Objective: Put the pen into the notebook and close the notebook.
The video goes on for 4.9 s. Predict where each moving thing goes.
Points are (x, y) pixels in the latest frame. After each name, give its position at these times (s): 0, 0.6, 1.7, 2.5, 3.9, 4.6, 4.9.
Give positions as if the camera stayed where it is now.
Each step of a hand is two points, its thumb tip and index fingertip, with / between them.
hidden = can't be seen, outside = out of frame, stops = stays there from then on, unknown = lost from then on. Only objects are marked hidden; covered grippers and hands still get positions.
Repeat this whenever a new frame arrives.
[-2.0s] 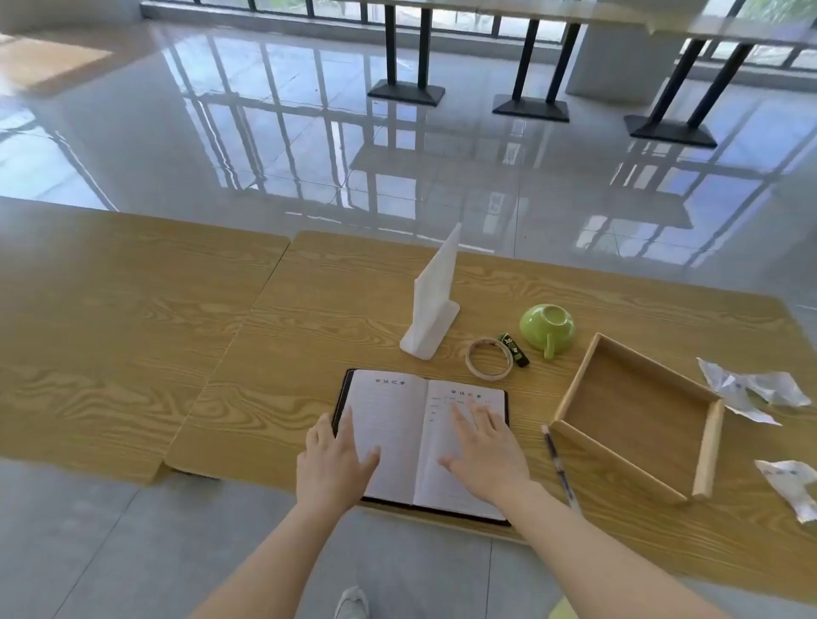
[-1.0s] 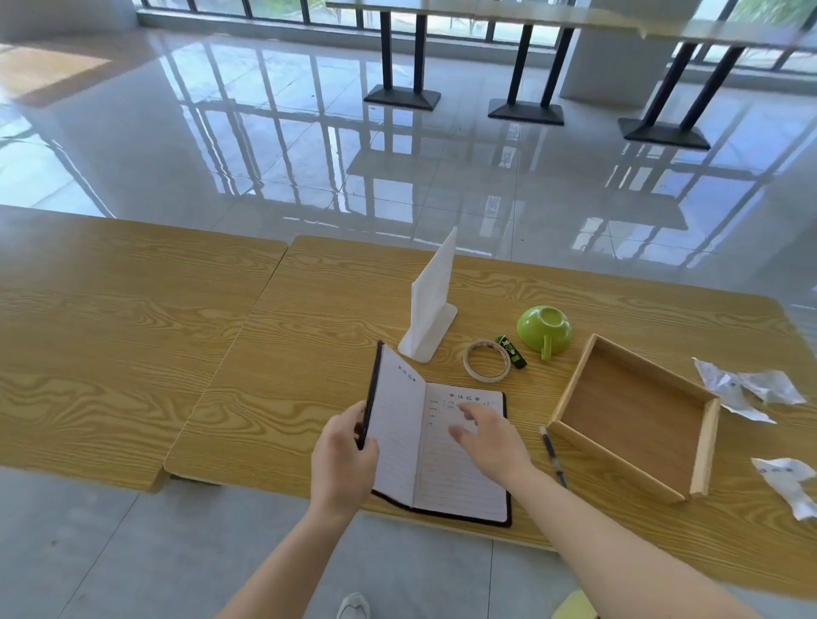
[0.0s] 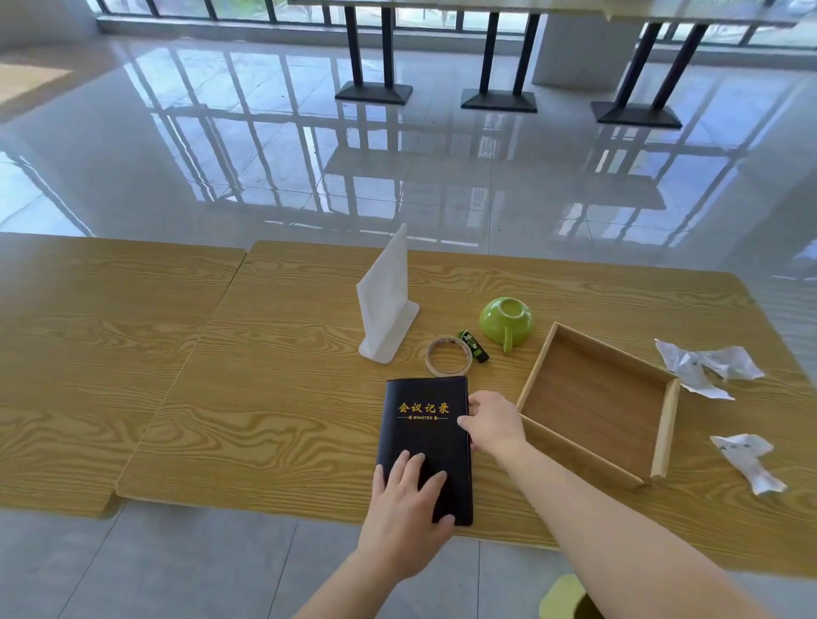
black notebook: (428, 449) (425, 448) (432, 446) (380, 445) (423, 441) stops
pen: hidden (524, 462) (516, 459) (403, 434) hidden hidden hidden
left hand: (450, 512)/(442, 467) (469, 466)/(448, 436) (429, 441)/(445, 409) (323, 442)/(326, 394) (453, 451)/(442, 416) (430, 490)/(422, 444) (426, 471)/(417, 435)
right hand: (460, 417)/(462, 413) (512, 444)/(520, 441) (503, 453)/(504, 448) (405, 434)/(408, 429) (441, 398)/(442, 380) (448, 431)/(471, 417) (445, 438)/(463, 435)

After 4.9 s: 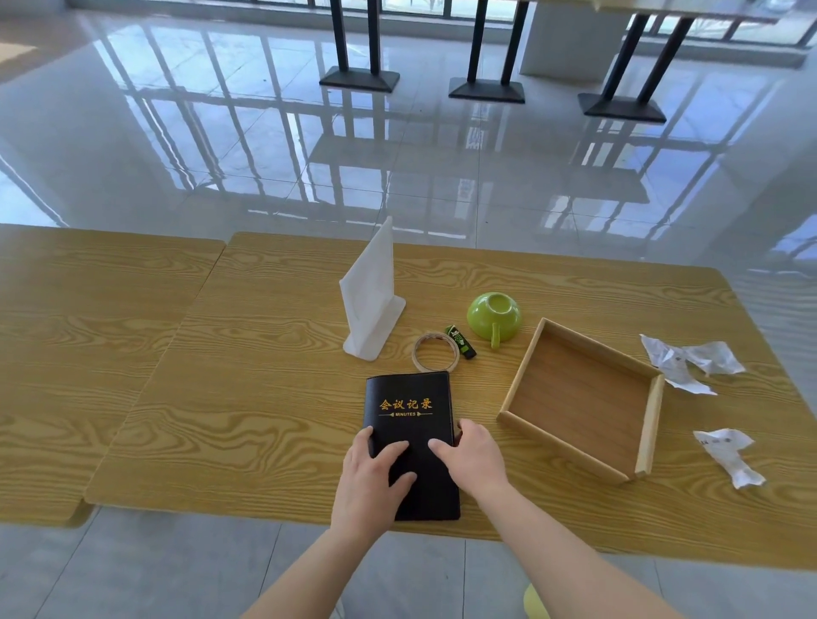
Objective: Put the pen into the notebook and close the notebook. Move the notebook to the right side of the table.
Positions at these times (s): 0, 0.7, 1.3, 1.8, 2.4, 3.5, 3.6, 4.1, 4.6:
black notebook: (411, 445) (416, 446) (502, 434) (580, 426) (571, 352) (795, 365) (815, 379) (800, 397) (756, 371)
left hand: (413, 472)/(403, 435) (414, 474)/(387, 429) (493, 457)/(475, 408) (562, 433)/(548, 395) (553, 349)/(551, 317) (778, 360)/(780, 331) (796, 375)/(797, 347) (794, 406)/(787, 377) (782, 427)/(775, 385)
right hand: (432, 437)/(451, 434) (439, 441)/(448, 430) (526, 433)/(540, 421) (606, 428)/(618, 417) (597, 358)/(613, 354) outside outside outside (783, 385)/(801, 368)

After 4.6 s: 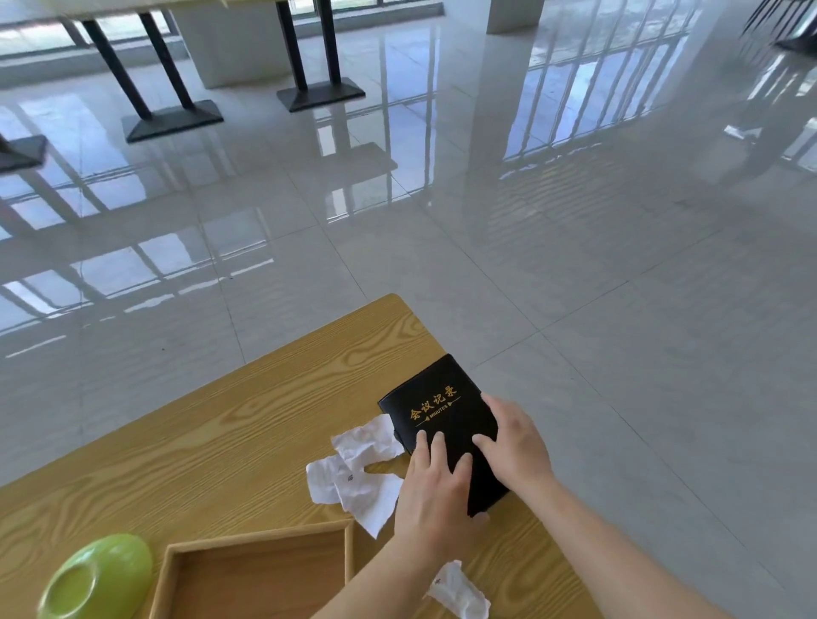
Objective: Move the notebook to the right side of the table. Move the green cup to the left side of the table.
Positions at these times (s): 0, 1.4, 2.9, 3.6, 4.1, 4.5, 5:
black notebook: (447, 434) (418, 391) (369, 423) stops
green cup: (96, 581) (96, 581) (96, 581) (102, 590) (101, 580) (75, 551) (90, 564)
left hand: (483, 510)/(465, 447) (450, 447)/(433, 404) outside outside outside/(38, 594) outside/(33, 604) outside
right hand: (475, 434)/(484, 396) (445, 390)/(441, 369) outside/(67, 592) (122, 608)/(72, 548) (104, 603)/(76, 541) (55, 520)/(72, 503) (92, 523)/(75, 528)

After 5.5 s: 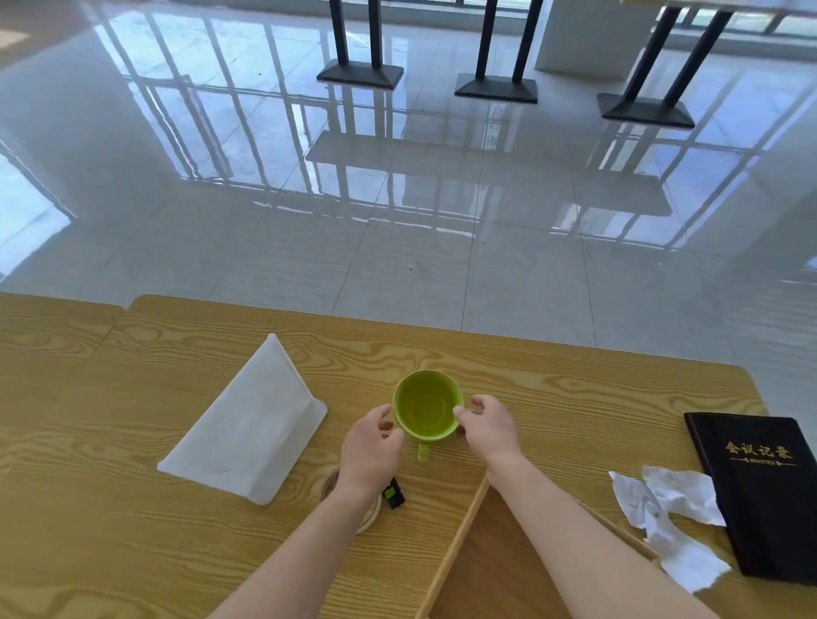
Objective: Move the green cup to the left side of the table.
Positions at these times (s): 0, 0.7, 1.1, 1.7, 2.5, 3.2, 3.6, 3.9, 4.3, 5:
green cup: (428, 406) (414, 417) (346, 460) (205, 557) (21, 554) outside outside stops
left hand: (398, 427)/(392, 401) (273, 563)/(248, 512) (242, 580)/(221, 534) outside/(89, 602) outside outside outside outside outside outside
right hand: (457, 407)/(473, 395) (441, 433)/(438, 431) (373, 480)/(371, 474) (234, 571)/(238, 562) (37, 579)/(65, 568) outside/(95, 551) outside/(93, 550) outside/(94, 550) outside/(97, 551) (93, 612)/(120, 547)

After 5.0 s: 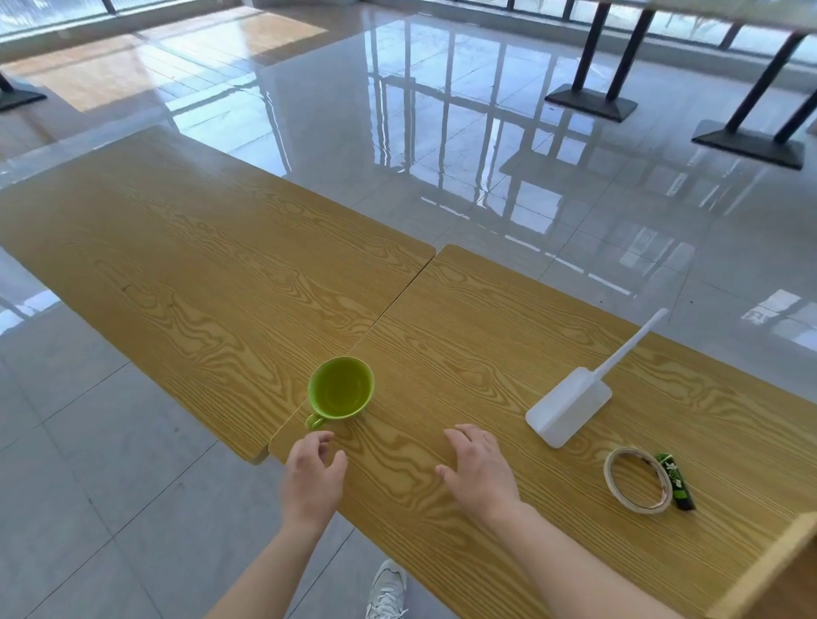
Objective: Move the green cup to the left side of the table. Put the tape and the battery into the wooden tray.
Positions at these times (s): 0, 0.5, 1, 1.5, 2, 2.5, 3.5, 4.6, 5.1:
black and green battery: (675, 481) (675, 481) (675, 481) (675, 481) (675, 481) (675, 481) (675, 481) (502, 338) (493, 366)
wooden tray: (776, 581) (776, 581) (776, 581) outside (740, 589) (666, 533) (580, 456) (572, 447) (572, 447)
white sign stand: (587, 385) (587, 385) (587, 385) (595, 383) (595, 401) (558, 391) (501, 333) (484, 307) (485, 304)
left hand: (339, 452)/(332, 435) (471, 464)/(466, 435) (592, 407)/(564, 364) (594, 377)/(609, 363) (601, 405)/(609, 376) (543, 377)/(551, 354) (479, 312)/(489, 302) (452, 282)/(468, 281) (457, 280)/(471, 275)
right hand: (437, 460)/(449, 424) (530, 486)/(542, 453) (739, 561)/(757, 552) (756, 588)/(760, 592) (659, 548)/(663, 546) (590, 504)/(592, 492) (510, 416)/(519, 404) (514, 315)/(507, 318) (514, 314)/(506, 319)

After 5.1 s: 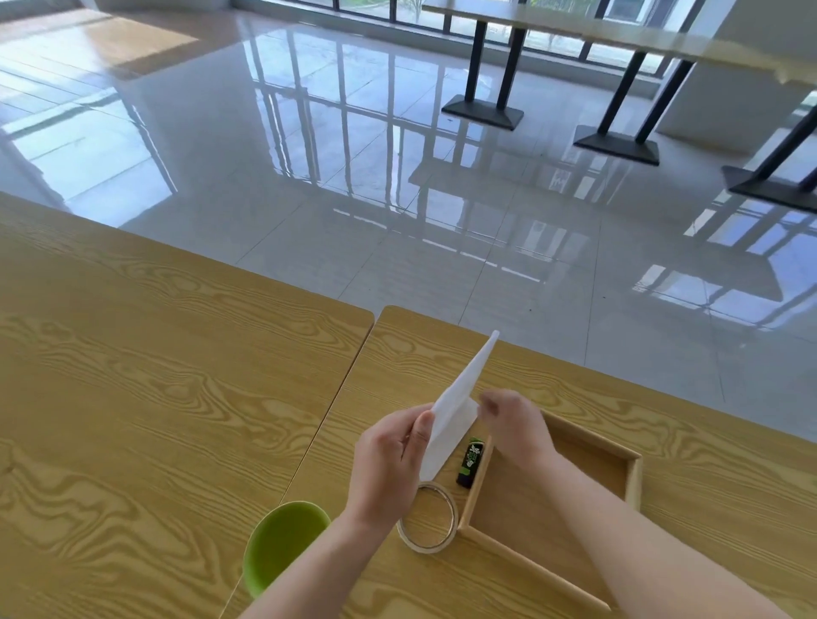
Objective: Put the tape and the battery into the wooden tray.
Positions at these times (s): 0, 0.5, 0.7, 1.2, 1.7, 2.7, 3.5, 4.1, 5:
roll of tape: (426, 517) (426, 517) (426, 517) (426, 517) (426, 517) (426, 517) (411, 497) (446, 471) (528, 469)
black and green battery: (471, 463) (471, 463) (471, 463) (471, 463) (471, 463) (471, 463) (474, 434) (502, 446) (506, 445)
white sign stand: (454, 408) (439, 396) (427, 385) (398, 347) (385, 327) stops
left hand: (426, 410)/(441, 399) (434, 410)/(444, 402) (424, 400)/(430, 384) (383, 348)/(392, 337) (365, 324)/(373, 314) (411, 476)/(400, 430) (435, 522)/(418, 452) (482, 496)/(457, 423) (501, 466)/(509, 435)
right hand: (485, 403)/(476, 408) (447, 321)/(449, 336) (432, 312)/(432, 329) (399, 280)/(402, 298) (387, 261)/(392, 281) (455, 408)/(453, 400) (467, 450)/(481, 433) (503, 457)/(516, 417) (544, 482)/(575, 459)

